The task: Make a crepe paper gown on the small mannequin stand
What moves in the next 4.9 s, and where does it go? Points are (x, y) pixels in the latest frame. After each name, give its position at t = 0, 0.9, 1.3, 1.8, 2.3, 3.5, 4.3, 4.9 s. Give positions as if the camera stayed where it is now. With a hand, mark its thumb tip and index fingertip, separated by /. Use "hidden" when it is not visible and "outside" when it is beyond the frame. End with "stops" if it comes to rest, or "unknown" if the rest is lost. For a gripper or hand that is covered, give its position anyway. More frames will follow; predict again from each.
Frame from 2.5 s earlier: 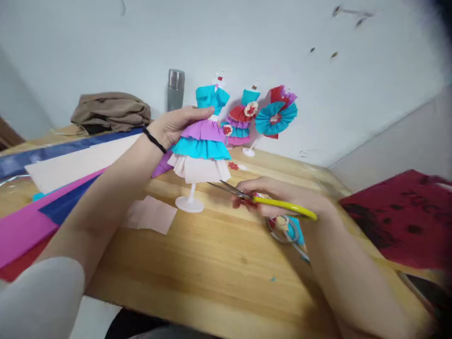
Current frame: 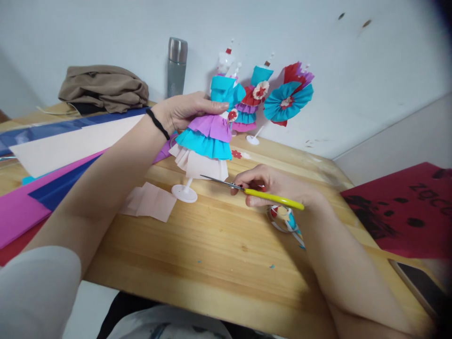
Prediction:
small mannequin in teal, purple and pink tiered paper gown: (206, 139) (207, 138) (211, 139) (214, 142) (214, 143) (215, 142) (223, 143) (225, 144)
scissors with red and yellow handles: (248, 191) (249, 191) (248, 189) (247, 190) (247, 190) (253, 191) (257, 193) (257, 195)
left hand: (227, 109)/(231, 108) (226, 108)/(232, 107) (231, 110)/(237, 110) (235, 114)/(241, 113) (234, 116)/(241, 115) (237, 116)/(241, 114) (248, 113)/(249, 112) (251, 114)/(254, 113)
right hand: (238, 206)/(236, 199) (245, 203)/(238, 203) (243, 202)/(235, 202) (242, 205)/(235, 202) (242, 205)/(236, 202) (248, 204)/(245, 204) (249, 210)/(245, 206) (249, 212)/(245, 207)

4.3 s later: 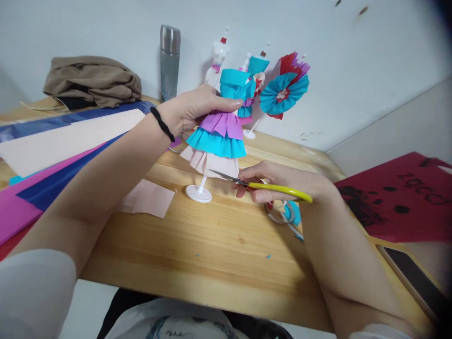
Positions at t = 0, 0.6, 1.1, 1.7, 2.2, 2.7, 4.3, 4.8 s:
small mannequin in teal, purple and pink tiered paper gown: (219, 137) (221, 137) (222, 139) (222, 140) (221, 141) (221, 141) (211, 121) (209, 119)
scissors with red and yellow handles: (254, 186) (254, 188) (252, 188) (251, 186) (251, 187) (251, 187) (244, 189) (215, 204)
left hand: (244, 105)/(245, 104) (247, 106)/(250, 105) (247, 109)/(250, 107) (247, 108)/(250, 107) (246, 110)/(249, 108) (246, 110)/(248, 109) (242, 90)/(234, 89) (230, 90)/(231, 83)
right hand: (246, 202)/(242, 199) (246, 205)/(242, 200) (242, 204)/(249, 201) (241, 201)/(245, 199) (243, 204)/(242, 200) (245, 205)/(245, 201) (237, 187)/(247, 195) (220, 210)/(214, 203)

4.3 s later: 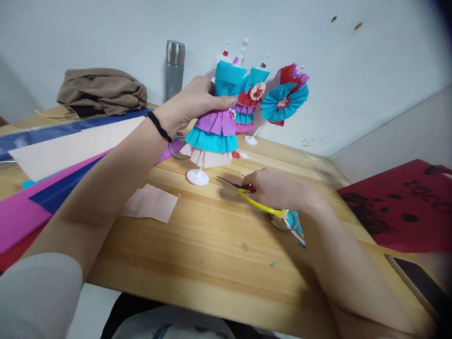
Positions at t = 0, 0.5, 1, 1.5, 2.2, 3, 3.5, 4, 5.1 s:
scissors with red and yellow handles: (246, 195) (219, 210) (212, 214) (211, 214) (207, 220) stops
left hand: (244, 101)/(237, 100) (233, 101)/(234, 94) (233, 100)/(231, 98) (233, 102)/(231, 101) (237, 104)/(239, 101) (240, 105)/(239, 104) (241, 106)/(238, 106) (234, 98)/(230, 101) (234, 111)/(230, 115)
right hand: (240, 193)/(250, 201) (223, 216)/(217, 208) (218, 217)/(213, 211) (215, 215)/(216, 211) (206, 223)/(211, 217) (223, 177)/(208, 164) (218, 177)/(220, 180) (225, 176)/(210, 171) (218, 173)/(211, 164)

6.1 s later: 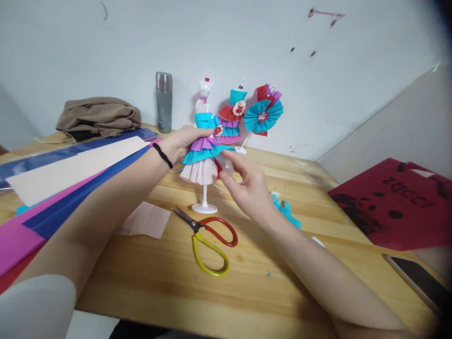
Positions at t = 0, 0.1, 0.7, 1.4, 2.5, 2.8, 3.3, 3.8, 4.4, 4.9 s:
small mannequin in teal, purple and pink tiered paper gown: (206, 153) (206, 153) (205, 148) (202, 141) (202, 146) (203, 147) (207, 151) (206, 150) (197, 137) (195, 138)
left hand: (215, 131)/(216, 132) (215, 131)/(216, 133) (217, 122)/(214, 124) (207, 113)/(209, 113) (210, 118)/(211, 119) (212, 120)/(212, 121) (216, 125)/(217, 123) (215, 122)/(215, 122) (202, 110)/(205, 104) (201, 110)/(201, 107)
right hand: (222, 173)/(215, 152) (222, 173)/(213, 155) (217, 174)/(209, 169) (214, 182)/(200, 175) (212, 181)/(202, 176) (209, 180)/(199, 167) (214, 174)/(219, 176) (222, 172)/(214, 173) (223, 238)/(219, 232) (212, 235)/(193, 229)

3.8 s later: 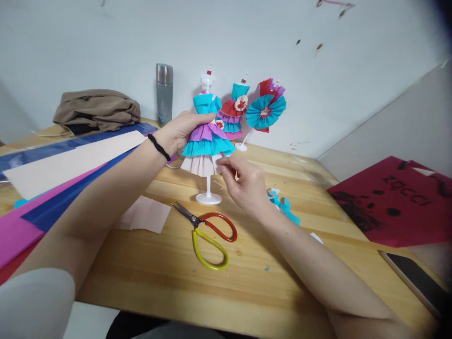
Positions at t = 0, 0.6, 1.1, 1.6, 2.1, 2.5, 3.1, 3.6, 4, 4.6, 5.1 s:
small mannequin in teal, purple and pink tiered paper gown: (207, 145) (198, 132) (195, 133) (201, 140) (205, 149) (209, 156) stops
scissors with red and yellow handles: (201, 227) (199, 228) (193, 223) (241, 206) (237, 196) stops
left hand: (216, 116)/(217, 116) (204, 103)/(206, 97) (202, 103)/(203, 100) (213, 112)/(211, 113) (220, 124)/(222, 121) (225, 134)/(223, 134) (226, 136)/(225, 137) (225, 137)/(224, 139) (225, 136)/(223, 140) (225, 136)/(226, 138) (226, 134)/(227, 132)
right hand: (223, 168)/(215, 169) (222, 233)/(219, 227) (212, 230)/(193, 224) (234, 227)/(229, 213) (236, 210)/(230, 207) (236, 210)/(232, 208) unknown

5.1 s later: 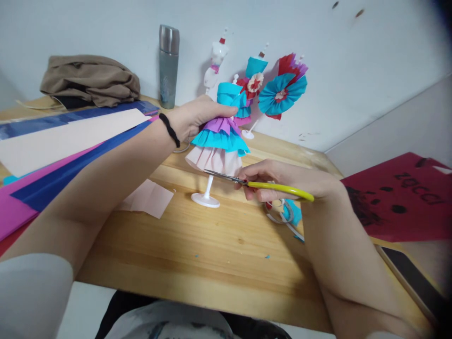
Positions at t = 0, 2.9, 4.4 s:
small mannequin in teal, purple and pink tiered paper gown: (220, 138) (223, 142) (215, 125)
left hand: (239, 114)/(241, 112) (241, 117)/(241, 119) (234, 92)/(232, 90)
right hand: (248, 200)/(244, 195) (258, 200)/(250, 198) unknown

